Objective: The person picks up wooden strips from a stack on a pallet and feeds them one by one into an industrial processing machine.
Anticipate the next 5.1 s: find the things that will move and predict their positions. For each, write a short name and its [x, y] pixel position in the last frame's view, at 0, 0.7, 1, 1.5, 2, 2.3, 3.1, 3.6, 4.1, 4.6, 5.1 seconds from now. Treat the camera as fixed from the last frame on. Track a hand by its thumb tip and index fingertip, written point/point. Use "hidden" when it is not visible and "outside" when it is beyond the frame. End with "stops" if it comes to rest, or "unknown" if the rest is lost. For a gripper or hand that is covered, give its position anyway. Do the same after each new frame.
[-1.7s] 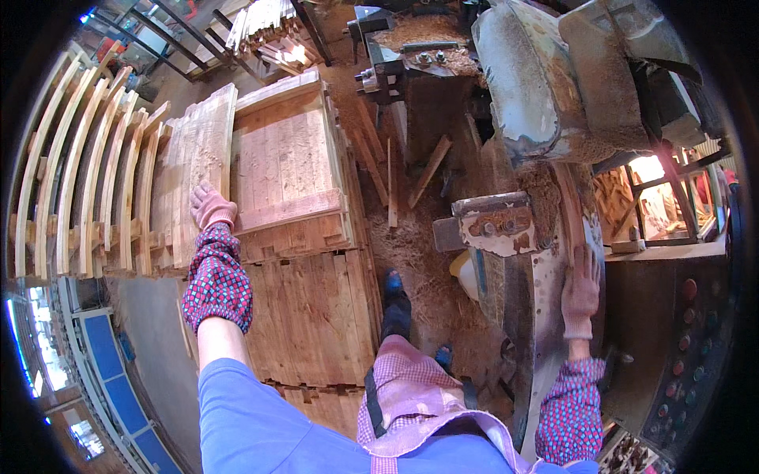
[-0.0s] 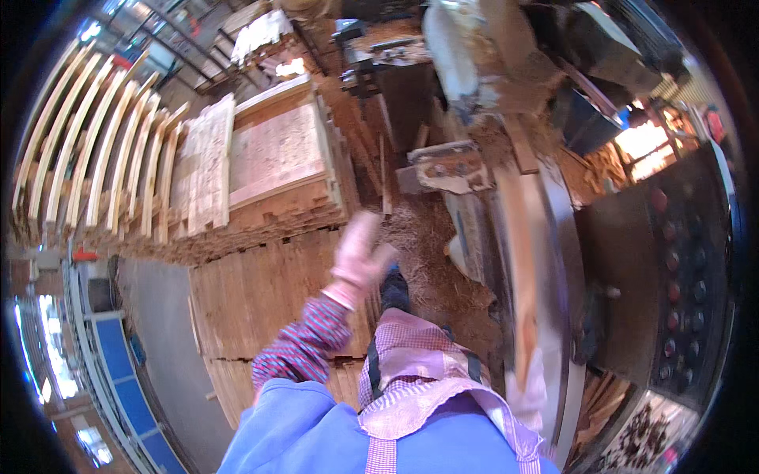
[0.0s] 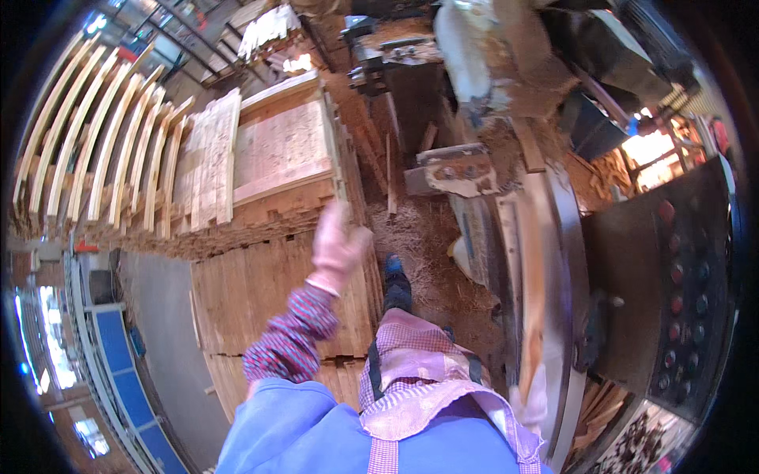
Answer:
wooden strip: [533, 287] [522, 158] [522, 158] hidden hidden hidden hidden hidden hidden hidden hidden
wooden strip: [229, 154] [260, 171] [396, 199] [538, 200] [524, 151] hidden hidden hidden hidden hidden hidden
wooden strip: [219, 154] [247, 173] [370, 192] [442, 231] [507, 215] [541, 231] [526, 143] hidden hidden hidden hidden
wooden strip: hidden [218, 162] [218, 162] [218, 162] [218, 162] [218, 162] [317, 184] [547, 278] [540, 174] hidden hidden
wooden strip: hidden [208, 164] [208, 164] [208, 164] [208, 164] [208, 164] [303, 181] [460, 233] [458, 208] [546, 237] [521, 151]
left hand: [366, 231]/[344, 202] [269, 193]/[265, 195] [412, 272]/[415, 249] [449, 296]/[447, 276] [486, 304]/[484, 259] [252, 193]/[224, 184] [345, 234]/[345, 220] [471, 290]/[464, 270] [478, 282]/[472, 252] [288, 198]/[256, 188] [218, 200]/[204, 194]
right hand: [516, 393]/[539, 369] [488, 201]/[492, 186] [418, 330]/[443, 282] [539, 277]/[549, 257] [499, 338]/[532, 299] [542, 332]/[558, 313] [388, 289]/[404, 237] [532, 362]/[550, 343] [490, 293]/[509, 249] [549, 329]/[562, 308] [543, 195]/[541, 174]

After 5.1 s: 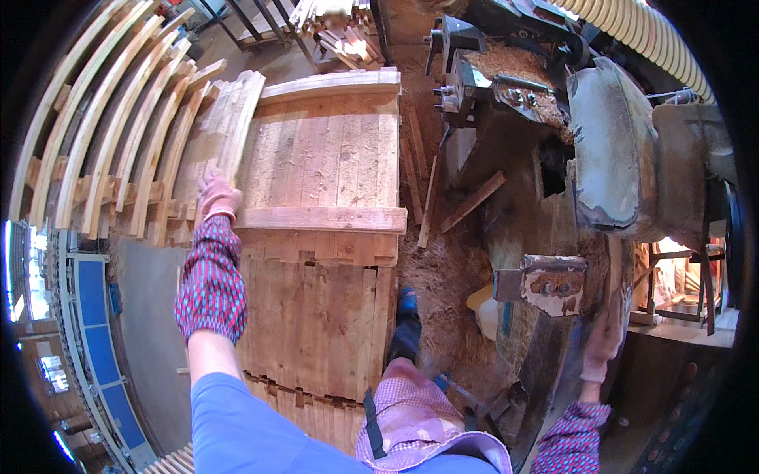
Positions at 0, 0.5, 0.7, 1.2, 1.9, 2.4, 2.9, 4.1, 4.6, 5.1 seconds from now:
wooden strip: [241, 136] [505, 331] [571, 399] [617, 316] hidden hidden hidden hidden hidden hidden
wooden strip: [229, 136] [484, 328] [523, 381] [532, 351] [605, 321] [609, 279] hidden hidden hidden hidden
wooden strip: hidden [229, 195] [229, 195] [229, 195] [222, 155] [231, 184] [572, 421] hidden hidden hidden
wooden strip: hidden hidden hidden hidden [212, 151] [225, 182] [522, 372] [595, 346] [617, 274] hidden
wooden strip: hidden hidden hidden hidden hidden [213, 152] [213, 152] [213, 152] [224, 133] [499, 267]
wooden strip: hidden hidden hidden hidden hidden [198, 153] [198, 153] [198, 153] [213, 132] [469, 267]
left hand: [236, 192]/[220, 178] [486, 387]/[485, 363] [504, 403]/[504, 385] [515, 387]/[514, 365] [259, 195]/[225, 173] [255, 202]/[254, 198] [504, 402]/[504, 378] [297, 212]/[267, 188] [213, 181]/[197, 164] [477, 368]/[472, 341]
right hand: [607, 315]/[615, 295] [476, 428]/[514, 390] [515, 467]/[545, 450] [585, 353]/[604, 333] [578, 392]/[594, 376] [585, 316]/[594, 296] [506, 453]/[536, 430] [558, 426]/[576, 412] [609, 317]/[618, 297] [456, 420]/[503, 371]

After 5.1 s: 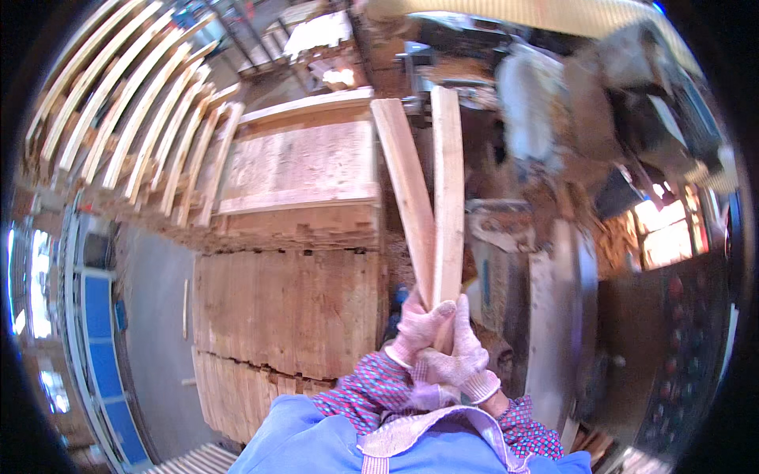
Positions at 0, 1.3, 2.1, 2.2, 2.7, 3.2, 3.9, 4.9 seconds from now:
wooden strip: [448, 213] [564, 196] hidden hidden hidden hidden hidden hidden
wooden strip: [412, 199] [556, 364] [572, 210] [572, 210] hidden hidden hidden hidden
wooden strip: [299, 196] [299, 196] [348, 272] [399, 290] [572, 338] [577, 246] hidden hidden
wooden strip: hidden [308, 207] [339, 278] [389, 293] [511, 307] [497, 274] [575, 253] hidden
wooden strip: [306, 103] [306, 103] [306, 103] [306, 103] [306, 103] [306, 103] [306, 103] [400, 197]
wooden strip: hidden hidden hidden hidden hidden hidden [321, 113] [379, 203]
left hand: [445, 296]/[440, 279] [365, 223]/[337, 215] [359, 299]/[343, 275] [408, 326]/[393, 290] [502, 352]/[492, 304] [508, 325]/[487, 282] [341, 116]/[317, 127] [389, 244]/[395, 218]
right hand: [436, 352]/[472, 302] [527, 422]/[554, 405] [472, 324]/[475, 302] [455, 358]/[457, 328] [532, 411]/[553, 397] [523, 344]/[507, 309] [570, 313]/[583, 295] [431, 300]/[441, 271]

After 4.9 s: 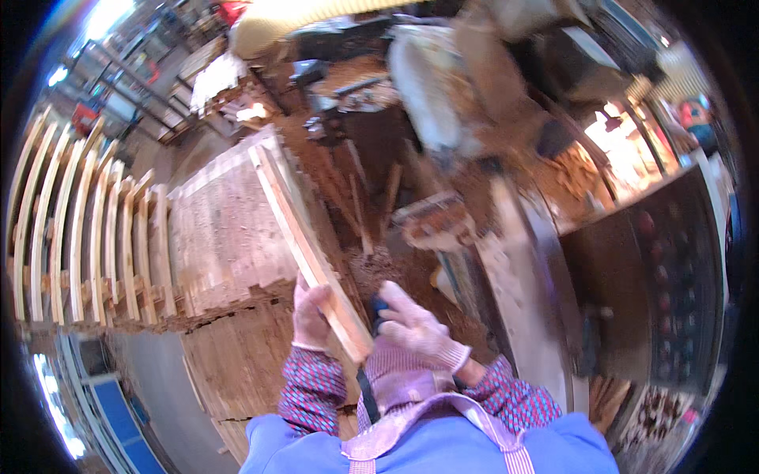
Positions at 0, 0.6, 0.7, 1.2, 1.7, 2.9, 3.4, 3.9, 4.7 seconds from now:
wooden strip: [312, 249] [533, 288] [513, 235] [508, 204] hidden hidden hidden hidden hidden
wooden strip: [301, 254] [456, 322] [444, 322] [470, 273] [531, 220] hidden hidden hidden hidden
wooden strip: hidden hidden hidden [161, 283] [166, 242] [154, 258] [148, 254] [306, 348] [545, 271]
wooden strip: hidden hidden hidden hidden hidden hidden [201, 240] [332, 303] [410, 324]
left hand: [323, 290]/[324, 258] [467, 368]/[464, 323] [457, 367]/[454, 323] [483, 359]/[456, 309] [199, 270]/[173, 260] [181, 309]/[167, 316] [222, 274]/[233, 269] [365, 314]/[358, 305] [432, 337]/[416, 320]
right hand: [383, 327]/[388, 291] [531, 357]/[544, 338] [522, 299]/[531, 275] [487, 372]/[497, 338] [549, 278]/[554, 257] [217, 281]/[217, 276] [215, 255]/[220, 261] [402, 370]/[403, 329] [525, 273]/[534, 248]

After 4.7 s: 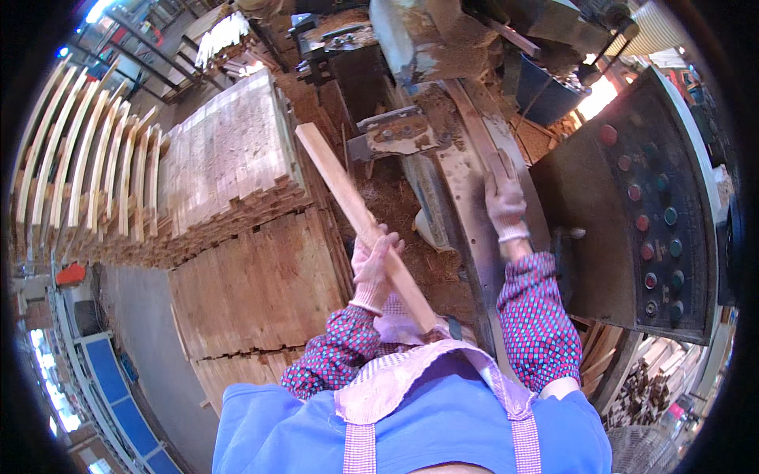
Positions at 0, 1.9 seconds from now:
left hand: [386, 238]/[373, 224] [417, 233]/[408, 213]
right hand: [485, 184]/[491, 158] [499, 258]/[509, 233]

